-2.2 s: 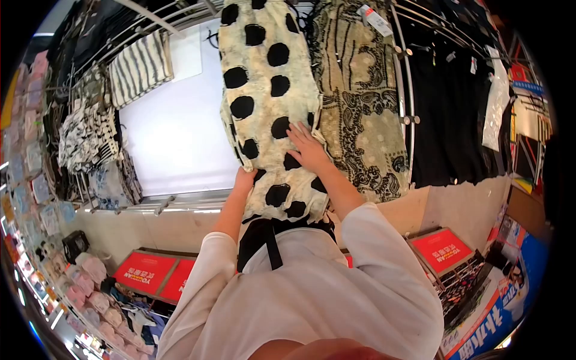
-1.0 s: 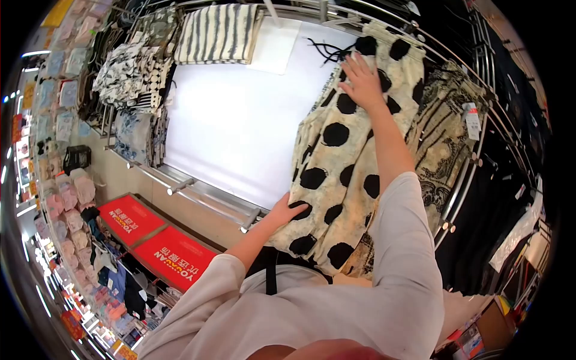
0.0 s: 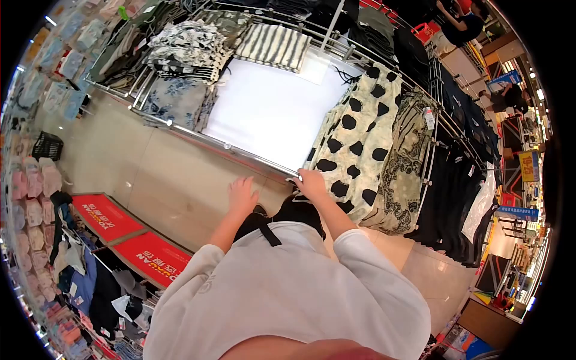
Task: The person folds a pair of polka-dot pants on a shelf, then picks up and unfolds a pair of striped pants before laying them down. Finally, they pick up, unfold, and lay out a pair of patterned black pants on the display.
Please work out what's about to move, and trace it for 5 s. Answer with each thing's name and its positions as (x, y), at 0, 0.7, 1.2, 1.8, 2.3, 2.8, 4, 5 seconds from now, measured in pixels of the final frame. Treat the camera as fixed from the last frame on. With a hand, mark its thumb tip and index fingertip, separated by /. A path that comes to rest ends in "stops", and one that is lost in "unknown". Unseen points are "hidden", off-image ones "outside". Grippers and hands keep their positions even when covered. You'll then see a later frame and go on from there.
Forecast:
left hand: (258, 190)/(253, 175) (238, 136)/(239, 123) (228, 135)/(225, 136) (227, 136)/(225, 136) (227, 135)/(225, 135) (228, 134)/(226, 134) (229, 135)/(225, 136) (248, 60)/(256, 53)
right hand: (294, 177)/(301, 173) (316, 85)/(322, 83) (316, 50)/(321, 53) (318, 50)/(321, 54) (320, 47)/(323, 50) (321, 48)/(325, 50) (284, 105)/(294, 96) (263, 123)/(285, 108)

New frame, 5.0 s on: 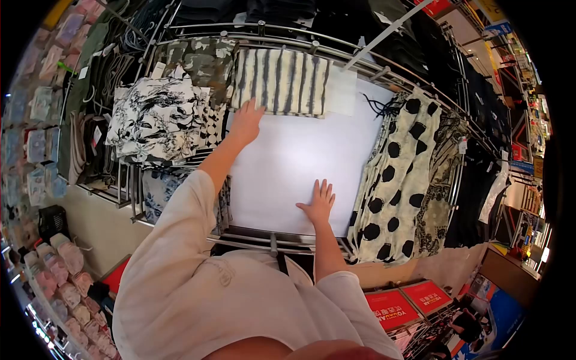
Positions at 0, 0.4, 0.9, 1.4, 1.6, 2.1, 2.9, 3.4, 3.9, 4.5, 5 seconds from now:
stack of folded striped pants: (282, 83) (281, 83) (282, 84) (282, 153) (280, 182) (270, 200) (143, 223) (182, 206) (188, 220) stops
left hand: (254, 121)/(263, 105) (265, 104)/(275, 89) (266, 103)/(275, 85) (277, 175)/(277, 166) (269, 204)/(271, 194) (258, 227)/(259, 227) (129, 258)/(132, 244) (180, 240)/(183, 226) (178, 210)/(174, 185) (169, 207)/(169, 186) (159, 206)/(165, 189)

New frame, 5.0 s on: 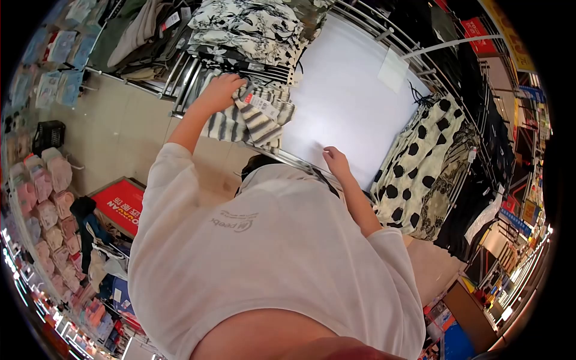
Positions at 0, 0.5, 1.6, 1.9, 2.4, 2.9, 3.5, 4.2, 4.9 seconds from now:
cream and gray striped pants: (250, 110) (250, 107) (255, 123) (260, 192) (268, 281) (289, 311) (267, 337) (263, 323) (298, 301)
left hand: (229, 94)/(244, 79) (233, 94)/(242, 80) (233, 117)/(240, 105) (244, 195)/(247, 179) (266, 319)/(270, 309) (277, 329)/(283, 319) (258, 340)/(263, 334) (246, 331)/(260, 328) (271, 303)/(278, 300)
right hand: (324, 151)/(325, 147) (313, 156)/(314, 151) (339, 175)/(342, 176) (329, 182)/(333, 171) (286, 309)/(281, 303) (296, 324)/(293, 315) (287, 335)/(293, 332) (264, 318)/(276, 313) (305, 301)/(316, 296)

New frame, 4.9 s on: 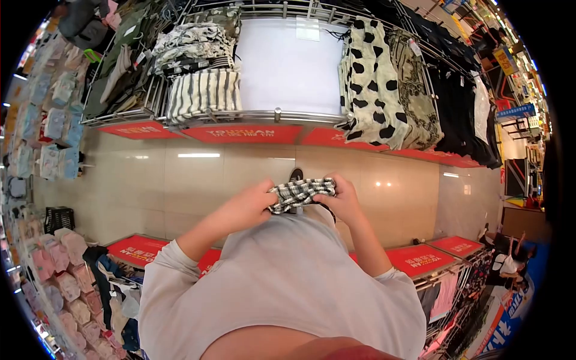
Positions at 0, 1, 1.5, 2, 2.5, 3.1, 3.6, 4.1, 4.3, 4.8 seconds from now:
cream and gray striped pants: (300, 195) (335, 31) (343, 92) (391, 162) (436, 152) (407, 55) (374, 74) (373, 74) (373, 79) (375, 79)
left hand: (266, 209)/(273, 201) outside (343, 76)/(347, 75) (416, 188)/(417, 177) (453, 150)/(455, 133) outside (365, 20)/(363, 17) (364, 32)/(362, 24) (373, 83)/(372, 81) (360, 102)/(360, 100)
right hand: (312, 197)/(320, 181) outside (380, 89)/(378, 80) (438, 184)/(436, 167) (471, 158)/(471, 143) (431, 2)/outside (382, 23)/(380, 24) (388, 29)/(389, 27) (382, 59)/(381, 53) (386, 93)/(384, 89)

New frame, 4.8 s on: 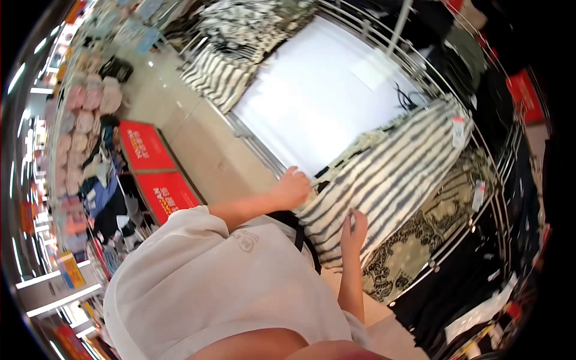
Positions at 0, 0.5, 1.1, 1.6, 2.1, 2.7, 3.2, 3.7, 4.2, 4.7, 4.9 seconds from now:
cream and gray striped pants: (218, 78) (218, 78) (213, 81) (220, 78) (217, 82) (185, 164) (199, 290) (202, 311) (219, 311) (259, 331) (300, 314)
left hand: (303, 194)/(306, 192) (201, 71)/(204, 63) (192, 80)/(192, 79) (203, 67)/(205, 53) (196, 75)/(203, 61) (150, 234)/(174, 221) (171, 296)/(178, 296) (177, 312)/(188, 314) (199, 312)/(208, 312) (195, 352)/(278, 337) (241, 330)/(339, 306)
right hand: (348, 214)/(352, 208) (265, 125)/(267, 122) (218, 87)/(219, 78) (219, 85)/(229, 75) (213, 82)/(222, 76) (187, 237)/(191, 225) (197, 318)/(203, 317) (189, 329)/(197, 330) (213, 332)/(220, 334) outside outside

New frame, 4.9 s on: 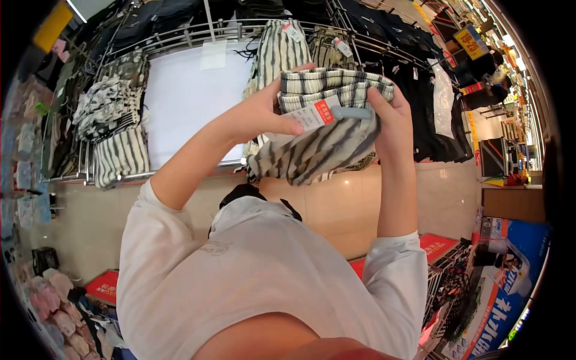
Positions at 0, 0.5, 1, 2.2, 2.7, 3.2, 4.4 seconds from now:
cream and gray striped pants: (324, 130) (340, 103) (372, 209) (357, 12) (282, 47) (278, 47) (267, 74)
left hand: (307, 131)/(313, 70) (335, 130)/(338, 104) (346, 220)/(345, 198) outside (276, 28)/(274, 19) (274, 26)/(269, 16) (234, 139)/(230, 131)
right hand: (369, 85)/(365, 74) (370, 84)/(365, 73) (393, 195)/(392, 172) outside (298, 26)/(298, 28) (298, 25)/(304, 22) (269, 31)/(272, 21)

